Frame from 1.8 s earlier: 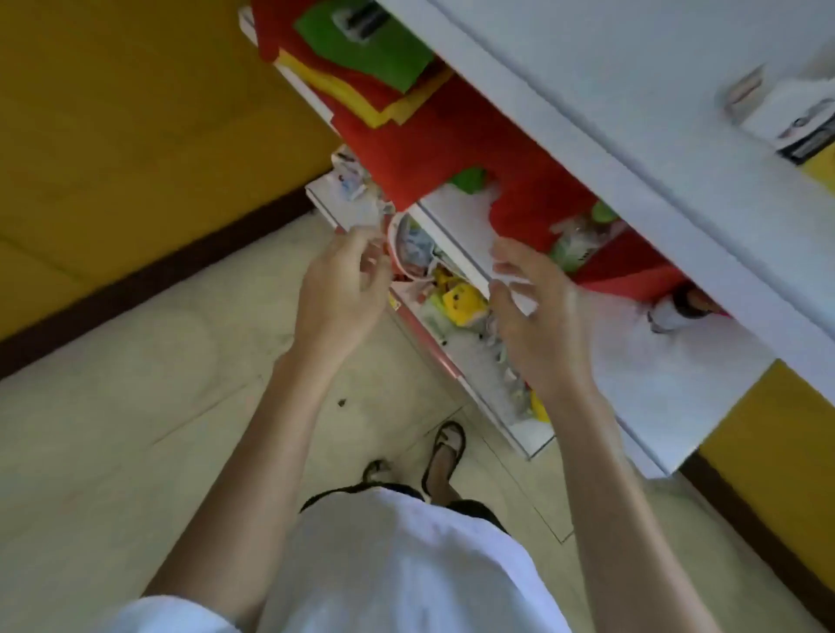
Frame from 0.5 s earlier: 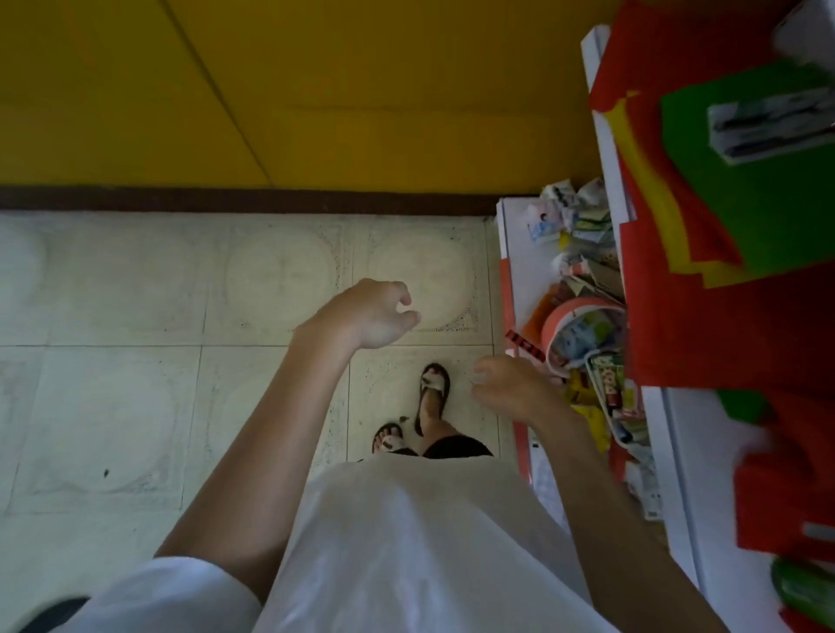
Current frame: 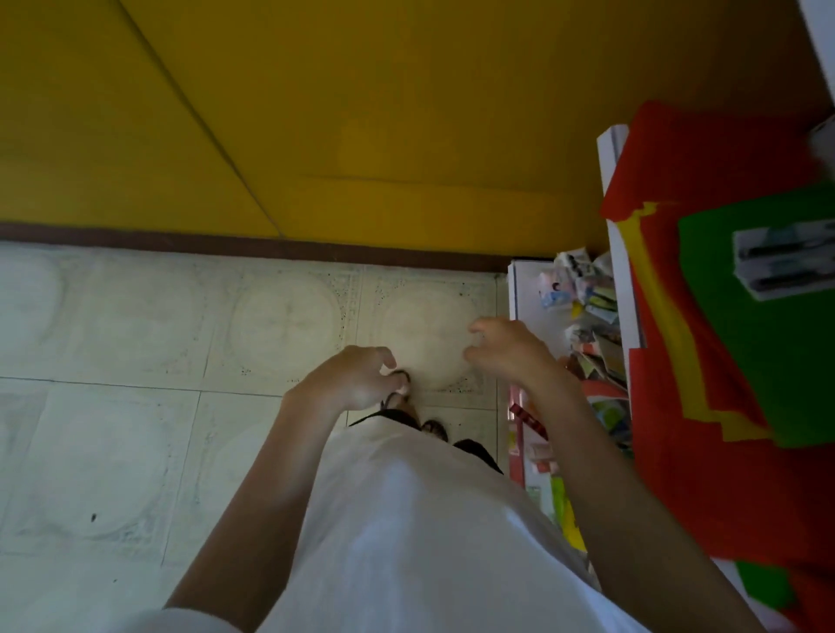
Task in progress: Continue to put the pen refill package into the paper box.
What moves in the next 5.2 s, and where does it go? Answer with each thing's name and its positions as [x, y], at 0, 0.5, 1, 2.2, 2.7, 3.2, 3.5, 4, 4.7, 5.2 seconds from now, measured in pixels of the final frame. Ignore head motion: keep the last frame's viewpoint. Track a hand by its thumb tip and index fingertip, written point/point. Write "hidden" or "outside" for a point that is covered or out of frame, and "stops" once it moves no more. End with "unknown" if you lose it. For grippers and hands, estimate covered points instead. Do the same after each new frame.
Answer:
left hand: [407, 374]/[395, 365] [464, 172]/[455, 172] outside outside outside outside outside outside outside outside
right hand: [466, 347]/[468, 321] [502, 201]/[509, 192] outside outside outside outside outside outside outside outside

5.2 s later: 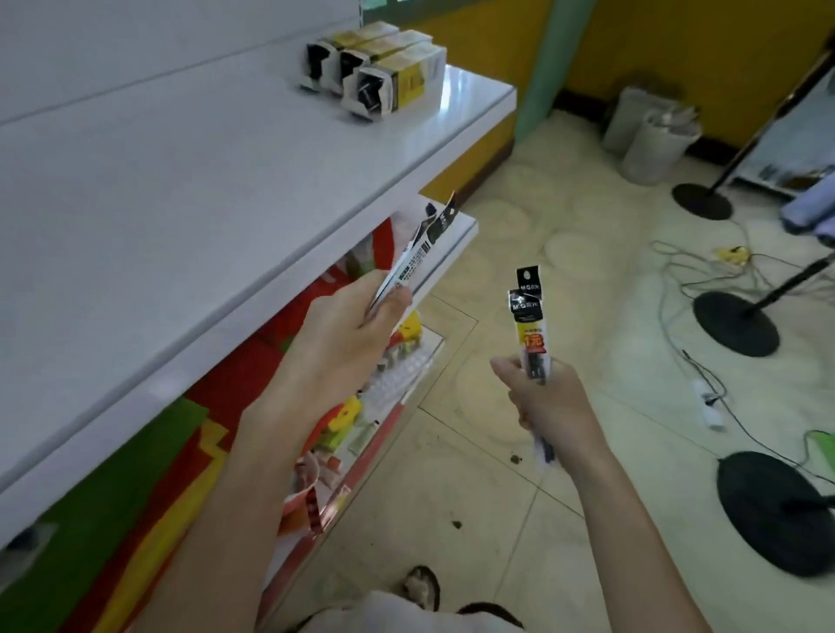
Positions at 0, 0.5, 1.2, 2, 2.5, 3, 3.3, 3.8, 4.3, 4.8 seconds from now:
pen refill packets (first bunch): [410, 261] [475, 173] [422, 15] [388, 67] outside outside outside outside outside outside
pen refill packets (second bunch): [534, 355] [570, 261] [505, 64] [401, 35] outside outside outside outside outside outside
yellow and white refill box: [398, 81] [398, 81] [398, 81] [402, 84] [467, 3] [476, 1] [475, 1] [467, 3] stops
left hand: [402, 279]/[400, 305] [473, 193]/[471, 219] [423, 42]/[421, 60] [418, 87]/[389, 78] outside outside outside outside outside outside
right hand: [494, 357]/[499, 377] [553, 259]/[540, 275] [491, 79]/[491, 89] [423, 72]/[409, 57] outside outside outside outside outside outside

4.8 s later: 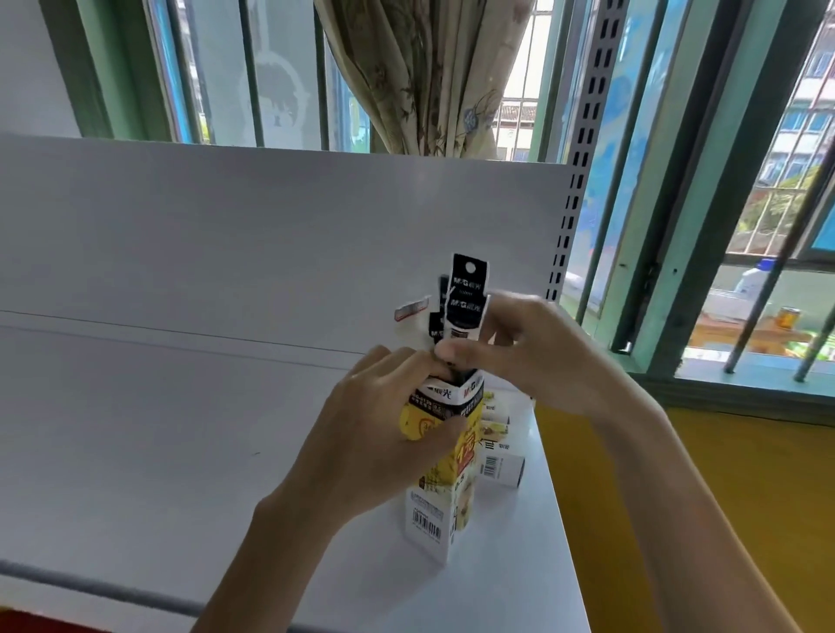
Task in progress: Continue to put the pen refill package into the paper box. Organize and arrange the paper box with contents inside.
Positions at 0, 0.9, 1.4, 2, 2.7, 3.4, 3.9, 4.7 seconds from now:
pen refill packets (first bunch): [463, 313] [449, 363] hidden hidden hidden hidden hidden hidden
yellow and white refill box: [444, 463] [447, 464] [441, 459] [432, 459] [422, 453] [425, 443] [429, 442] [431, 456]
left hand: [466, 410]/[464, 379] [473, 402]/[456, 370] [466, 403]/[408, 327] [445, 412]/[410, 366] [417, 393]/[421, 356] [438, 400]/[404, 333] [437, 402]/[409, 335] [427, 407]/[432, 357]
right hand: [429, 340]/[457, 343] [450, 350]/[440, 359] [457, 345]/[445, 342] [451, 352]/[442, 347] [446, 389]/[452, 363] [441, 372]/[432, 336] [450, 350]/[439, 342] [442, 386]/[426, 372]

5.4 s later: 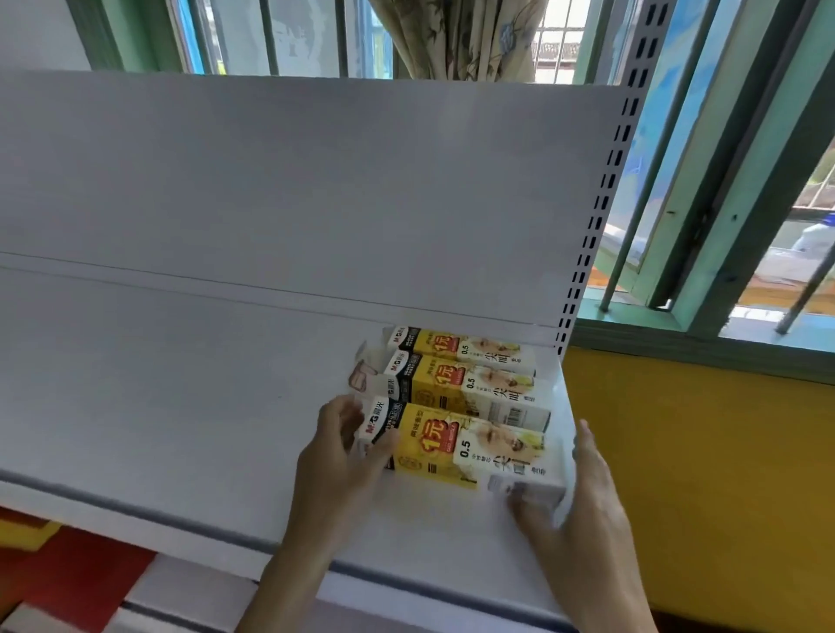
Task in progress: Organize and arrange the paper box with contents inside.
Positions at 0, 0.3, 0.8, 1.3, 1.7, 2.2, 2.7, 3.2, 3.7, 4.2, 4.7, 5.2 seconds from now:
yellow and white refill box: [459, 446] [449, 433] [432, 420] [432, 420] [432, 420] [432, 420] [432, 420] [432, 420] [432, 420] [432, 420] [432, 420] [425, 380]
yellow and white refill box: [463, 384] [463, 384] [462, 376] [399, 291] [352, 389] [335, 394] [315, 395] [325, 400] [327, 407] [384, 446] [420, 459] [422, 430]
left hand: [398, 427]/[367, 394] [386, 406]/[383, 381] [401, 364]/[405, 349] [326, 253]/[302, 234] [324, 322]/[324, 300] [327, 343]/[327, 303] [324, 354]/[302, 271] [333, 351]/[323, 287] [325, 349]/[325, 308] [314, 407]/[289, 419] [374, 476]/[348, 368] [379, 442]/[369, 363]
right hand: [505, 492]/[572, 412] [501, 456]/[513, 427] [522, 405]/[523, 366] [473, 370]/[490, 313] [356, 448]/[390, 410] [374, 330]/[361, 312] [327, 314]/[321, 292] [338, 306]/[339, 294] [333, 341]/[323, 315] [418, 509]/[428, 414] [447, 497]/[480, 433] [451, 454]/[472, 395]

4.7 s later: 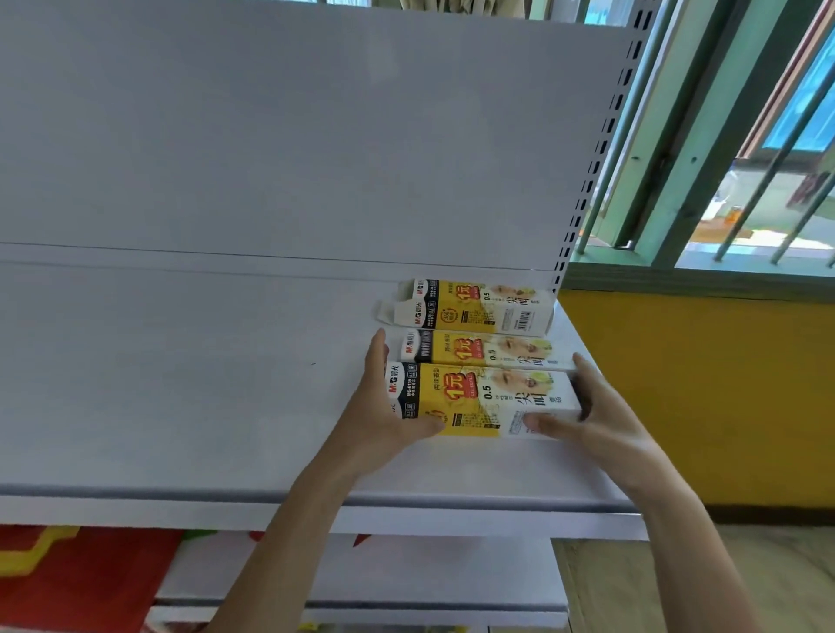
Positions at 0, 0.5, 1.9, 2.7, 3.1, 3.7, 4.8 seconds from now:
yellow and white refill box: [480, 348] [468, 326] [462, 318] stops
yellow and white refill box: [480, 399] [469, 372] [484, 353] stops
yellow and white refill box: [478, 307] [478, 307] [484, 228] [434, 362] [437, 352] [429, 359] [452, 401]
left hand: [448, 419]/[396, 323] [432, 391]/[407, 318] [491, 230]/[398, 169] [436, 370]/[436, 266] [452, 350]/[410, 242] [446, 357]/[386, 244] [409, 430]/[345, 358]
right hand: [520, 426]/[534, 367] [506, 390]/[512, 336] [508, 330]/[548, 270] [477, 281]/[444, 257] [452, 275]/[445, 249] [449, 263]/[437, 258] [516, 432]/[567, 347]

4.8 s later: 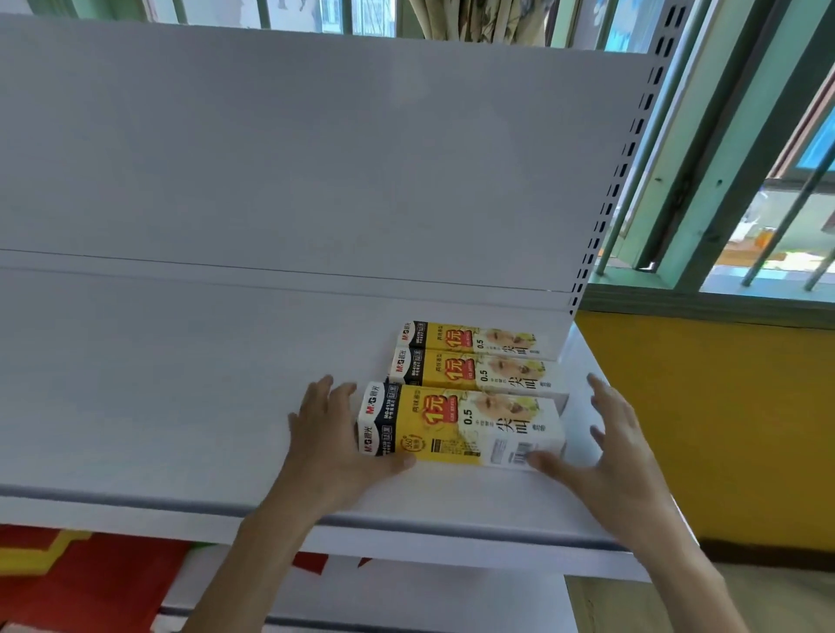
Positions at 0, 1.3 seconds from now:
yellow and white refill box: [470, 338] [466, 304]
yellow and white refill box: [475, 369] [472, 319]
yellow and white refill box: [462, 424] [472, 371]
left hand: [417, 452]/[356, 376] [433, 386]/[407, 301]
right hand: [527, 460]/[582, 373] [519, 398]/[514, 334]

